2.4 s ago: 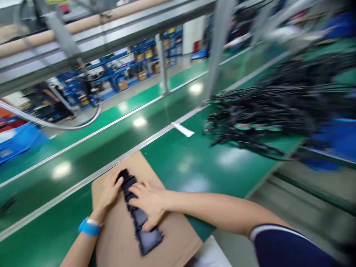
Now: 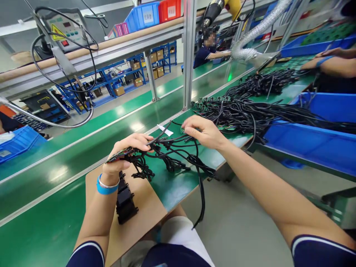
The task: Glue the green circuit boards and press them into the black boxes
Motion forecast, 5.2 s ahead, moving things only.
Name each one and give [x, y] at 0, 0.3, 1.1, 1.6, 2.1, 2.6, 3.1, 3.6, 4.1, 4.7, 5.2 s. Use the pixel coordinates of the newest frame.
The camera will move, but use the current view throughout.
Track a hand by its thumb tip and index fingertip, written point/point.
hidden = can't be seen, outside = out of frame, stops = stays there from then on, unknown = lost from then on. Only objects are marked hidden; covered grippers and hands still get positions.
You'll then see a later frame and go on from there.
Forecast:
green circuit board with cables: hidden hidden hidden [127, 132] [115, 126] [66, 139] [122, 185] [115, 183] [116, 179] [117, 169] [107, 168]
green circuit board with cables: hidden hidden hidden hidden hidden [62, 160] [130, 194] [126, 193] [126, 193] [126, 193] [123, 190]
green circuit board with cables: hidden hidden hidden hidden hidden [56, 174] [131, 205] [125, 196] stops
green circuit board with cables: hidden hidden hidden hidden hidden [46, 190] [133, 213] [128, 207] stops
green circuit board with cables: [115, 157] [114, 165] [106, 154] [110, 160] [106, 153] [40, 204] [137, 222] [133, 224] stops
left hand: [130, 171]/[148, 150] [133, 176]/[147, 152] [121, 156]/[131, 144] [122, 171]/[122, 129] [143, 136]/[165, 127] [63, 177]/[66, 170] [117, 221]/[111, 197] [107, 198]/[111, 196] [108, 196]/[112, 196] [104, 183]/[104, 184] [106, 195]/[109, 190]
right hand: [182, 132]/[180, 132] [182, 139]/[171, 134] [166, 153]/[169, 147] [154, 113]/[174, 113] [138, 111]/[152, 119] [186, 107]/[192, 98] [161, 166]/[159, 158] [126, 185]/[131, 181] [129, 185]/[132, 178] [130, 164]/[132, 165] [124, 176]/[129, 178]

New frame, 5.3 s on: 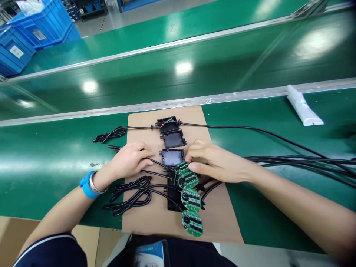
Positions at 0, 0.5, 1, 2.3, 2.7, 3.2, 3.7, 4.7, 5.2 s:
black plastic box: [172, 179] [172, 179] [172, 179] [172, 179] [172, 179] [172, 179] [172, 179] [172, 179] [178, 172]
green circuit board with cables: [183, 169] [184, 170] [178, 136] [170, 137] stops
green circuit board with cables: [188, 180] [188, 180] [188, 180] [189, 195] [180, 168] [174, 156] stops
green circuit board with cables: [191, 200] [191, 200] [191, 200] [191, 200] [191, 200] [191, 200] [193, 201] [182, 181] [180, 173]
left hand: [152, 161]/[154, 157] [153, 166]/[153, 168] [146, 141]/[144, 143] [157, 176]/[156, 170] [146, 162]/[145, 164] [143, 159]/[141, 160] [156, 195]/[154, 189] [144, 170]/[145, 169] [145, 171]/[146, 166]
right hand: [187, 164]/[190, 166] [184, 186]/[192, 177] [193, 136]/[186, 135] [188, 186]/[190, 179] [187, 177]/[182, 163] [187, 155]/[182, 153] [192, 207]/[190, 196] [206, 182]/[208, 189] [202, 171]/[204, 178]

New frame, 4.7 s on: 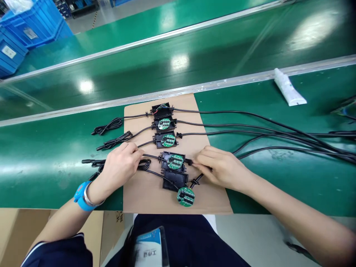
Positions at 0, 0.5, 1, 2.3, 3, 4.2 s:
black plastic box: [173, 162] [172, 155] stops
green circuit board with cables: [162, 108] [162, 108] [162, 108] [162, 108] [161, 109] [157, 102]
green circuit board with cables: [175, 162] [174, 156] stops
green circuit board with cables: [186, 197] [186, 197] [186, 198] [173, 180] stops
white glue tube: [289, 88] [289, 88] [289, 88] [289, 88] [289, 88] [279, 76]
left hand: [140, 155]/[142, 155] [142, 157]/[143, 154] [144, 174]/[146, 169] [156, 181]/[156, 163] [144, 132]/[147, 123] [133, 123]/[128, 115]
right hand: [197, 162]/[200, 168] [194, 153]/[196, 160] [204, 186]/[200, 185] [196, 161]/[191, 155] [187, 112]/[185, 112] [272, 78]/[283, 81]

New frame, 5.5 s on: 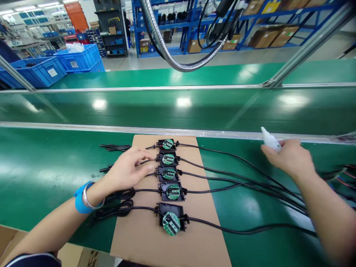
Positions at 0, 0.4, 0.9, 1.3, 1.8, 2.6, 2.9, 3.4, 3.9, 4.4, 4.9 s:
white glue tube: [260, 151] [189, 172] [190, 186] [155, 124] [153, 124] [156, 124] [158, 125] [160, 123] [162, 122] [157, 136] [164, 136]
left hand: [152, 167]/[155, 160] [195, 171]/[192, 165] [178, 191]/[190, 198] [168, 205]/[170, 192] [167, 202]/[170, 191] [167, 202]/[169, 192] [166, 203]/[169, 192] [167, 204]/[170, 191] [170, 205]/[172, 189] stops

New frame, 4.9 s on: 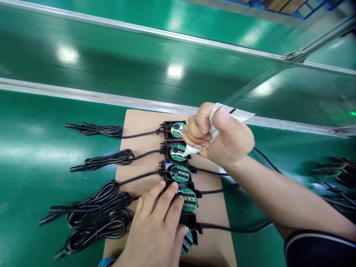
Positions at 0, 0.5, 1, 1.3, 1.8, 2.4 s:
white glue tube: [215, 128] [215, 121] [233, 123] [220, 155] [213, 157] [230, 153]
right hand: [220, 107]/[208, 136] [217, 99]/[209, 127] [247, 98]/[228, 129] [243, 133]/[219, 162] [221, 142]/[210, 166] [239, 134]/[226, 163]

